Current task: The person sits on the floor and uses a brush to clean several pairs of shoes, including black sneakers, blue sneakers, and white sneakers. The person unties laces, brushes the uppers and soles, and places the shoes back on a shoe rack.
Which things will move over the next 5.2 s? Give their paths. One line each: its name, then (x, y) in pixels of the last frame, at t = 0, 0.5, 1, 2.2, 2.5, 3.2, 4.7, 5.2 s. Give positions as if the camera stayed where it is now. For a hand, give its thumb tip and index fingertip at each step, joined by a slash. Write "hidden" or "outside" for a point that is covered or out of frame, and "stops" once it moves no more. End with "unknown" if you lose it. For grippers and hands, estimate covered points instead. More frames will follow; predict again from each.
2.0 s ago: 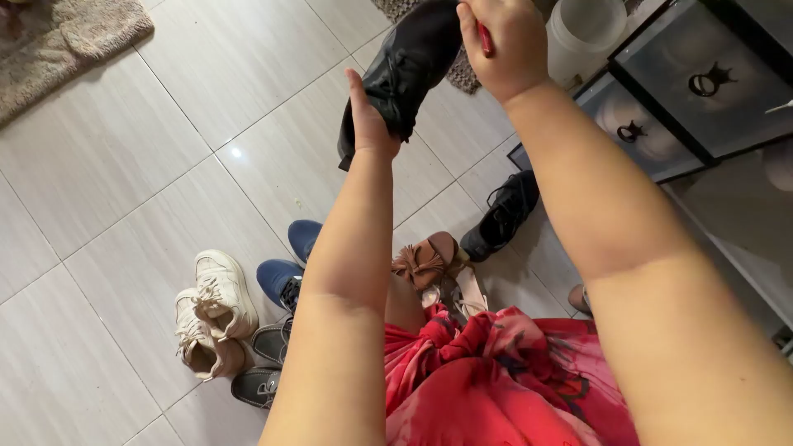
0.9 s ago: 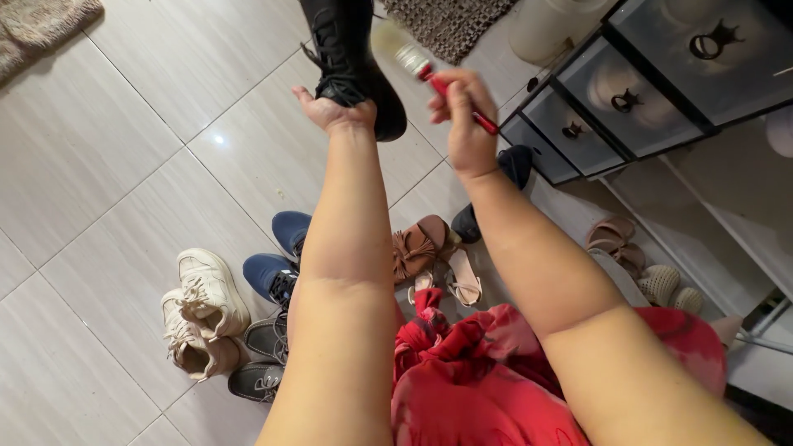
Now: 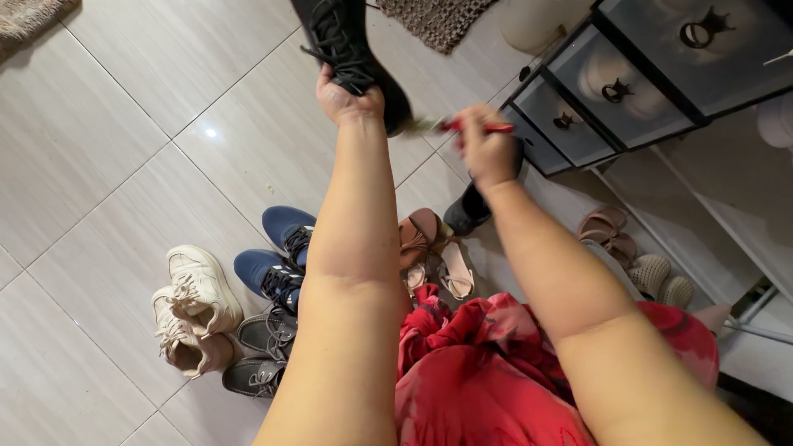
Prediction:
black lace-up sneaker: (347, 50) (462, 112) (394, 110) (673, 275) outside outside outside hidden
red-handled paintbrush: (454, 125) (388, 116) (425, 77) outside outside outside outside (644, 210)
left hand: (319, 60)/(330, 38) (444, 113)/(442, 98) (437, 122)/(436, 100) (638, 250)/(633, 258) outside outside outside (504, 195)/(496, 183)
right hand: (465, 112)/(458, 122) (380, 103)/(391, 109) (444, 61)/(439, 77) outside outside outside outside (595, 221)/(606, 218)

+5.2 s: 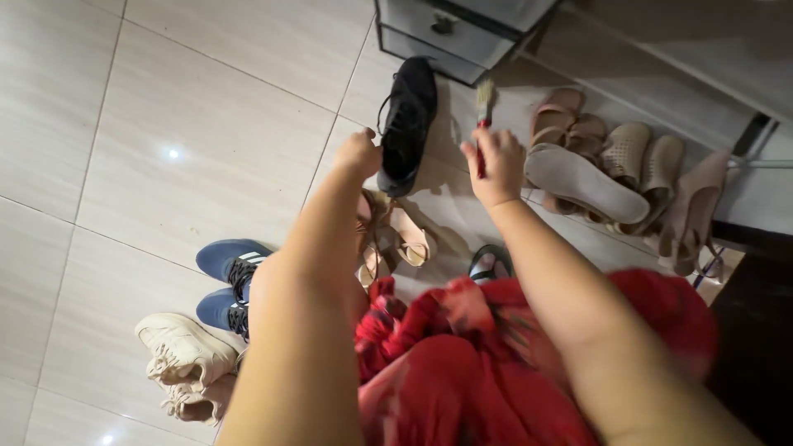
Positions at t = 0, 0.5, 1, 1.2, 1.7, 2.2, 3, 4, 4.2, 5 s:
red-handled paintbrush: (482, 126) (434, 179) (419, 180) stops
left hand: (381, 146)/(370, 134) (381, 115)/(379, 112) (343, 99)/(351, 105) (364, 102)/(372, 113) (340, 95)/(345, 100) (402, 91)/(404, 111) (392, 125)/(399, 120) (326, 127)/(319, 129) (361, 128)/(361, 111) (392, 115)/(395, 114)
right hand: (462, 147)/(474, 136) (442, 173)/(444, 162) (442, 146)/(446, 148) (430, 135)/(431, 140) (443, 131)/(443, 132) (400, 120)/(401, 121) (410, 110)/(413, 108) (452, 154)/(453, 169) (424, 150)/(433, 136) (407, 124)/(402, 119)

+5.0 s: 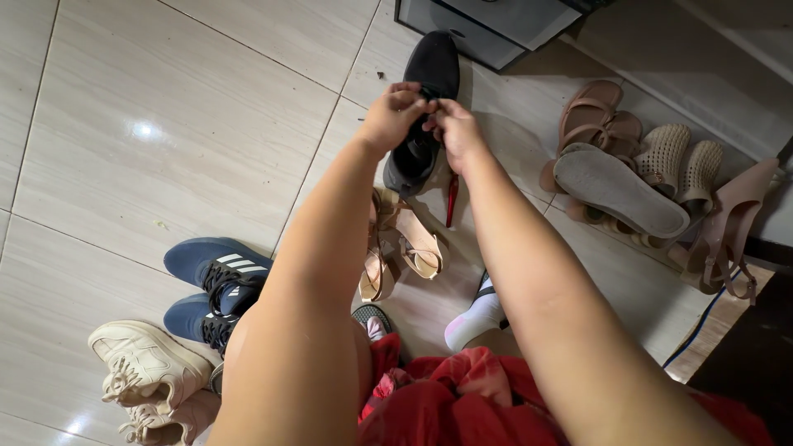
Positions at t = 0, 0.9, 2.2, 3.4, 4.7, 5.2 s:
black lace-up sneaker: (423, 109) (422, 108) (423, 112) (423, 107) (138, 132) (133, 169)
red-handled paintbrush: (454, 186) (454, 186) (454, 186) (461, 172) outside outside
left hand: (423, 102)/(423, 100) (427, 88)/(428, 89) (423, 96)/(419, 93) (421, 137)/(416, 146) (120, 177)/(149, 150) (177, 164)/(176, 153)
right hand: (436, 112)/(429, 106) (417, 107)/(408, 102) (425, 115)/(431, 109) (456, 187)/(460, 185) (51, 67)/(52, 70) (26, 115)/(53, 131)

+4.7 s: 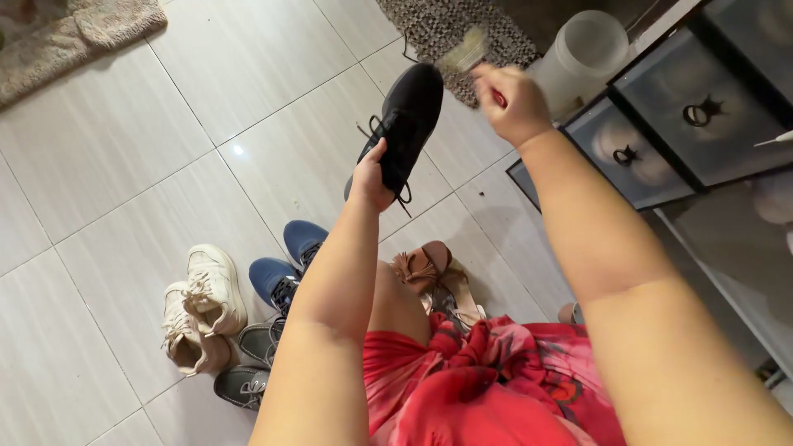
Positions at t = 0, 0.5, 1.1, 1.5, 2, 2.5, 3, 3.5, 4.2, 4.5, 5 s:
black lace-up sneaker: (401, 126) (374, 141) (374, 144) (396, 122) (409, 115) (393, 105) (382, 93) (422, 97) (466, 159) (528, 214) outside
red-handled paintbrush: (483, 74) (439, 94) (443, 94) (431, 111) (476, 62) (467, 63) (447, 130) (521, 114) (591, 125) (666, 250) outside
left hand: (382, 138)/(399, 137) (413, 151)/(402, 148) (417, 163)/(406, 151) (370, 122)/(395, 132) (338, 118)/(399, 123) (322, 126)/(379, 104) (310, 119)/(360, 83) (353, 92)/(413, 84) (439, 132)/(450, 146) (526, 188)/(532, 204) outside
right hand: (473, 83)/(461, 84) (443, 90)/(434, 101) (437, 92)/(426, 99) (460, 92)/(443, 100) (482, 65)/(476, 54) (484, 75)/(466, 77) (465, 153)/(455, 150) (532, 118)/(513, 123) (555, 137)/(558, 130) (627, 210)/(624, 203) outside

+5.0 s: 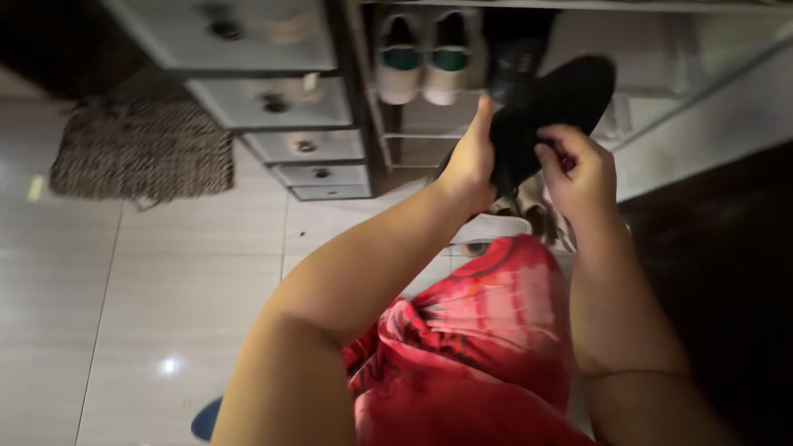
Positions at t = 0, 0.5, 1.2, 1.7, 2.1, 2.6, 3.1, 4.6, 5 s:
black lace-up sneaker: (517, 52) (517, 52) (517, 52) (519, 4) (536, 12) outside hidden hidden hidden
black lace-up sneaker: (539, 121) (621, 32) outside (602, 12) (590, 13) outside hidden hidden hidden
red-handled paintbrush: (564, 159) (685, 77) (673, 18) outside outside (592, 13) (254, 309) outside outside
blue sneaker with white stripes: (207, 419) (207, 419) (207, 419) (207, 419) (207, 419) (207, 419) (207, 419) (207, 419) outside
left hand: (484, 104)/(528, 111) (605, 17)/(611, 28) outside (577, 36)/outside (536, 32)/outside (500, 69)/(508, 16) (271, 304)/(253, 289) outside outside
right hand: (539, 146)/(543, 132) (600, 109)/(627, 88) (567, 69)/(590, 36) (587, 47)/outside (576, 43)/outside (549, 21)/(551, 3) (284, 259)/(290, 259) outside outside

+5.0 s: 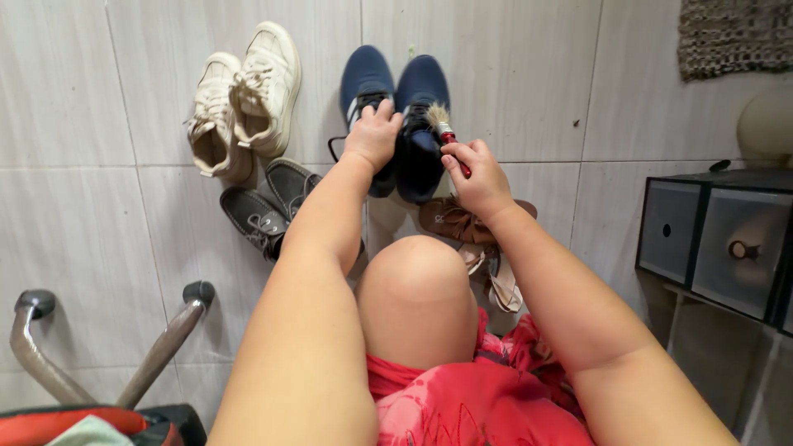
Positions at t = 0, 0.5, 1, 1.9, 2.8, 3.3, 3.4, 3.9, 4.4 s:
red-handled paintbrush: (449, 140) (565, 149) (546, 163) (522, 115) stops
blue sneaker with white stripes: (368, 109) (436, 103) (433, 104) (433, 104) (423, 114) (412, 128) (413, 129) (426, 118) (427, 119)
blue sneaker with white stripes: (421, 126) (486, 115) stops
left hand: (391, 132)/(398, 119) (407, 137)/(422, 77) (408, 135)/(410, 112) (387, 112)/(381, 110) (404, 111)/(391, 104) (436, 71)/(426, 75) (435, 70)/(425, 75) (438, 42)/(443, 57) (434, 104)/(437, 111)
right hand: (444, 159)/(443, 153) (527, 165)/(529, 164) (497, 201)/(511, 188) (439, 144)/(446, 143) (445, 132)/(450, 142) (423, 109)/(424, 84) (418, 104)/(417, 106) (427, 127)/(420, 131) (433, 115)/(443, 112)

